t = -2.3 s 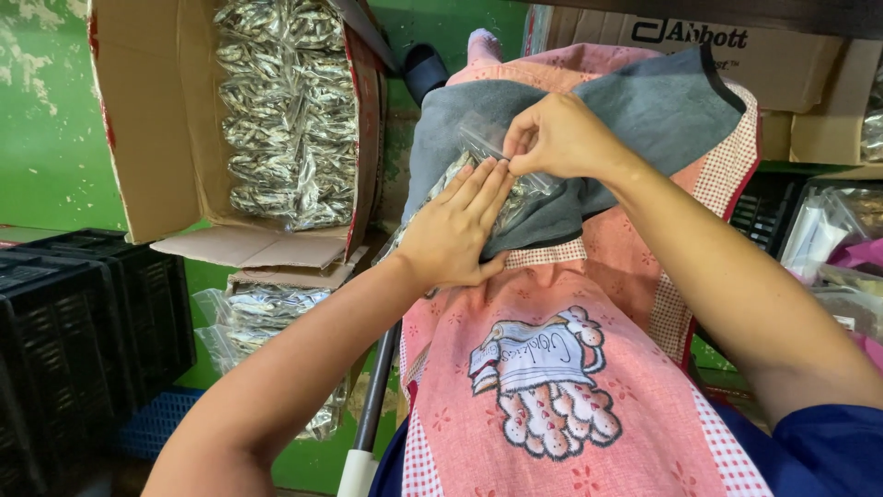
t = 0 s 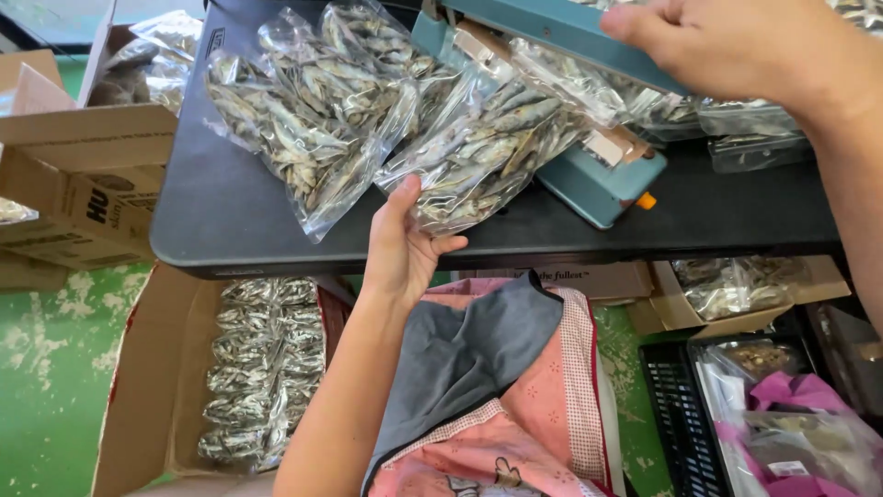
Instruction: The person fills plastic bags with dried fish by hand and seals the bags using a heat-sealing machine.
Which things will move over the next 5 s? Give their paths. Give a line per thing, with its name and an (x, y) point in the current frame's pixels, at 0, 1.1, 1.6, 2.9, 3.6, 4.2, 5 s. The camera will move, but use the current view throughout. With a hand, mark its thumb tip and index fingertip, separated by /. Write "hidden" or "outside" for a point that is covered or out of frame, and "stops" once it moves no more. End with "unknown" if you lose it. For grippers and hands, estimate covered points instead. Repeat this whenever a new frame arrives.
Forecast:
clear bag of dried fish: (486, 145) (478, 153) (483, 151) (536, 221) outside (845, 57) hidden
clear bag of dried fish: (297, 138) (297, 138) (297, 138) (297, 138) (297, 138) (297, 138) (376, 346)
teal heat sealer: (559, 97) (547, 102) (541, 91) (607, 100) (598, 302) stops
left hand: (417, 180)/(434, 184) (416, 180)/(423, 188) (415, 195)/(428, 201) (431, 263)/(454, 239) (754, 256)/(726, 183) (536, 203)/(527, 164) (405, 381)/(297, 329)
right hand: (612, 31)/(697, 61) (623, 83)/(661, 126) (629, 85)/(657, 137) (706, 109)/(760, 17) outside (540, 191)/(531, 166) (396, 331)/(391, 337)

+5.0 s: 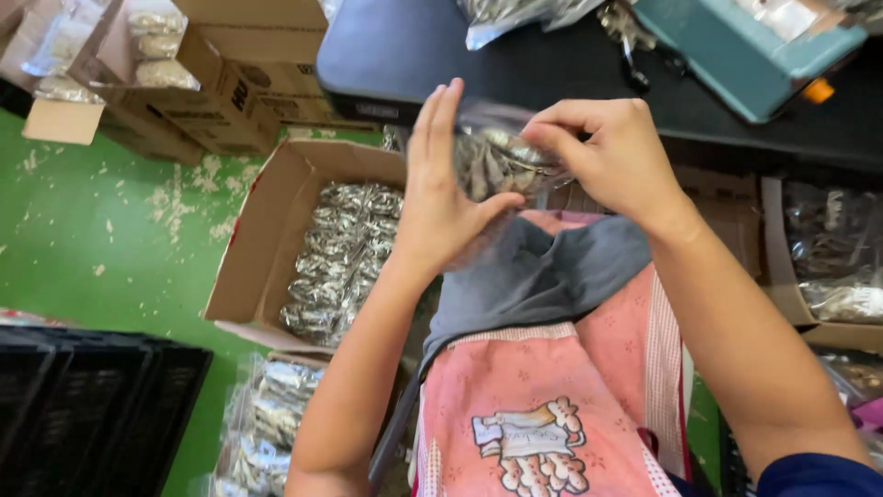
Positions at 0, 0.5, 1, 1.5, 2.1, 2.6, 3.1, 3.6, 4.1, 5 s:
clear bag of dried fish: (497, 166) (506, 239) (502, 239) (483, 247) (484, 275) (487, 273) (491, 227) (497, 212) (492, 248) (492, 245)
left hand: (523, 189)/(457, 89) (489, 198)/(482, 220) (501, 196)/(492, 204) (498, 233)/(490, 221) (503, 240)/(488, 232) (498, 317)/(509, 259) (524, 300)/(533, 281) (452, 272)/(463, 259) (511, 300)/(514, 244) (511, 296)/(513, 243)
right hand: (531, 130)/(523, 138) (513, 209)/(508, 186) (506, 222)/(522, 205) (508, 218)/(515, 213) (516, 250)/(511, 247) (510, 254)/(508, 258) (426, 270)/(445, 263) (454, 246)/(454, 249) (539, 271)/(537, 264) (510, 244)/(514, 241)

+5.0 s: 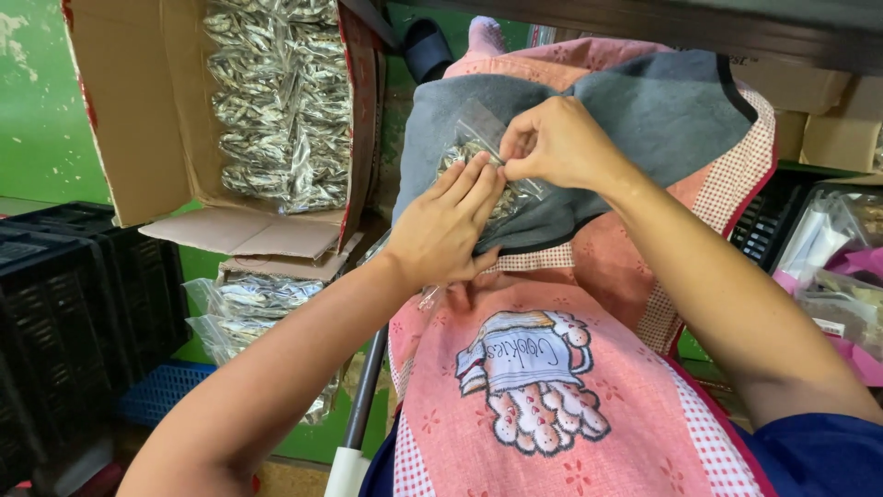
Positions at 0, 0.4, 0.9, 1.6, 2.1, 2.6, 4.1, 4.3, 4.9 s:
clear bag of dried fish: (469, 191) (468, 190) (476, 203) (662, 201) outside outside outside outside outside
left hand: (497, 251)/(502, 174) (504, 250)/(499, 167) (505, 249)/(500, 168) (431, 271)/(481, 128) outside outside outside outside (773, 101)/outside
right hand: (498, 169)/(505, 162) (481, 149)/(488, 155) (456, 125)/(456, 130) outside unknown

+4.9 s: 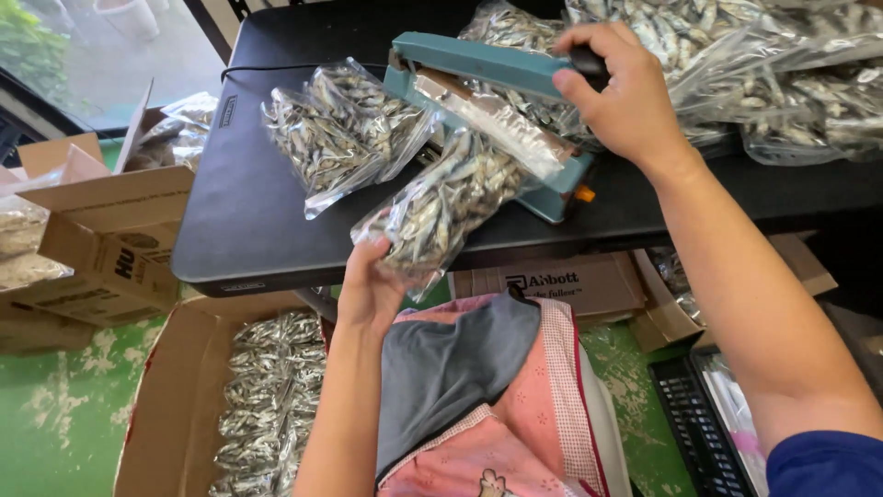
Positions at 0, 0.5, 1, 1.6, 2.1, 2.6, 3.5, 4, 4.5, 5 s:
clear bag of dried fish: (448, 200) (744, 125) outside hidden hidden hidden hidden hidden hidden hidden
clear bag of dried fish: (320, 149) (320, 149) (320, 149) (320, 149) (320, 149) (320, 149) (385, 232) (425, 372) (401, 378) (413, 362)
teal heat sealer: (490, 117) (502, 261) stops
grey cloth: (448, 362) (448, 362) (448, 362) (436, 363) (461, 351) (487, 373) stops
left hand: (388, 239)/(401, 213) (584, 178)/(601, 144) (623, 201)/(631, 187) (536, 322)/(517, 319) (586, 301)/(581, 290) (530, 306)/(532, 303) (358, 299)/(377, 287) (378, 362)/(392, 366) (387, 369)/(385, 364) (388, 332)/(384, 340)
right hand: (566, 75)/(564, 47) (854, 149)/(876, 144) outside (556, 308)/(564, 309) (622, 287)/(629, 287) (537, 318)/(538, 313) (374, 293)/(417, 205) (415, 341)/(412, 343) (384, 389)/(388, 375) (399, 366)/(415, 350)

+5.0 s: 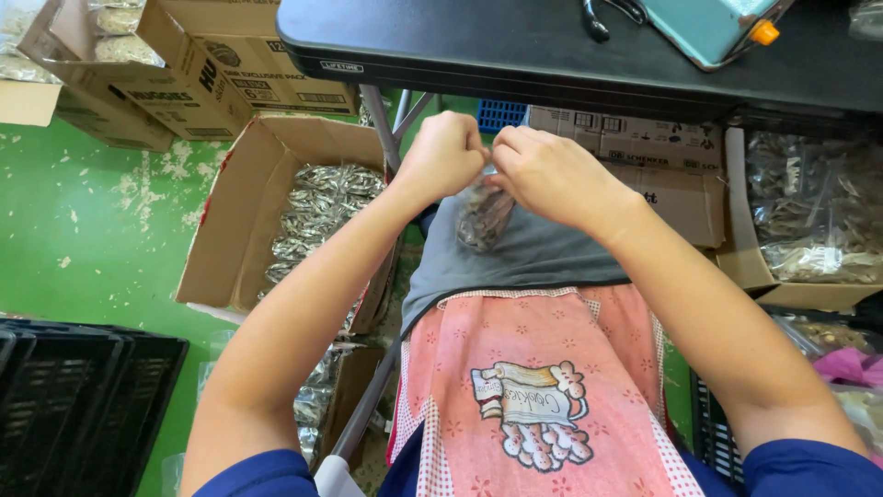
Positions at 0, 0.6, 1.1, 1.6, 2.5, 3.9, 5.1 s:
clear bag of dried fish: (483, 211) (474, 217) (451, 246) (462, 238) (477, 203) (476, 220) (475, 226)
left hand: (482, 152)/(475, 160) (497, 212)/(493, 177) (479, 217)/(460, 195) (472, 264)/(481, 221) (493, 259)/(472, 246) (493, 262)/(498, 207) (495, 264)/(496, 210)
right hand: (490, 181)/(511, 169) (494, 171)/(503, 170) (482, 209)/(480, 210) (468, 201)/(470, 181) (441, 191)/(444, 203) (500, 213)/(502, 209) (524, 212)/(520, 216)

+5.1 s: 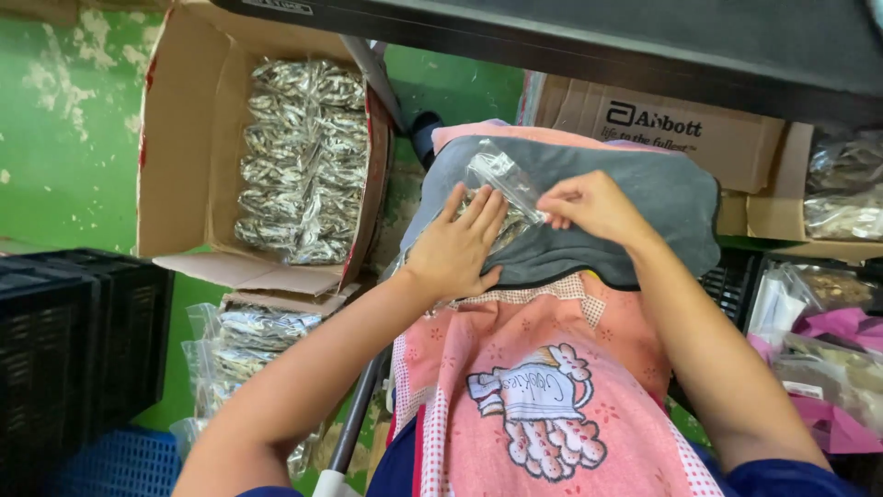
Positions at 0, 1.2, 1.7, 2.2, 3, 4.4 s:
clear bag of dried fish: (476, 214) outside outside outside outside outside
left hand: (498, 268)/(504, 202) outside outside outside outside outside

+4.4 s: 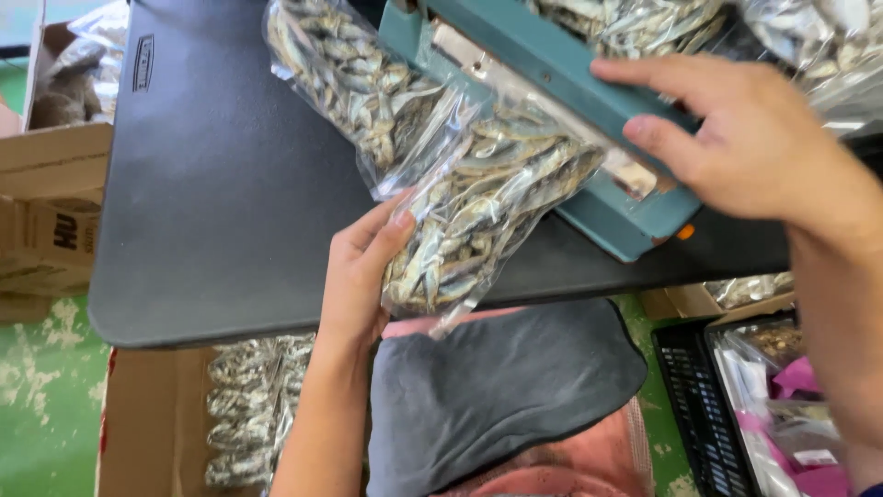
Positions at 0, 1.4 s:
left hand: (410, 216)/(423, 192) (417, 233)/(421, 192)
right hand: (633, 124)/(603, 65) (712, 89)/(674, 106)

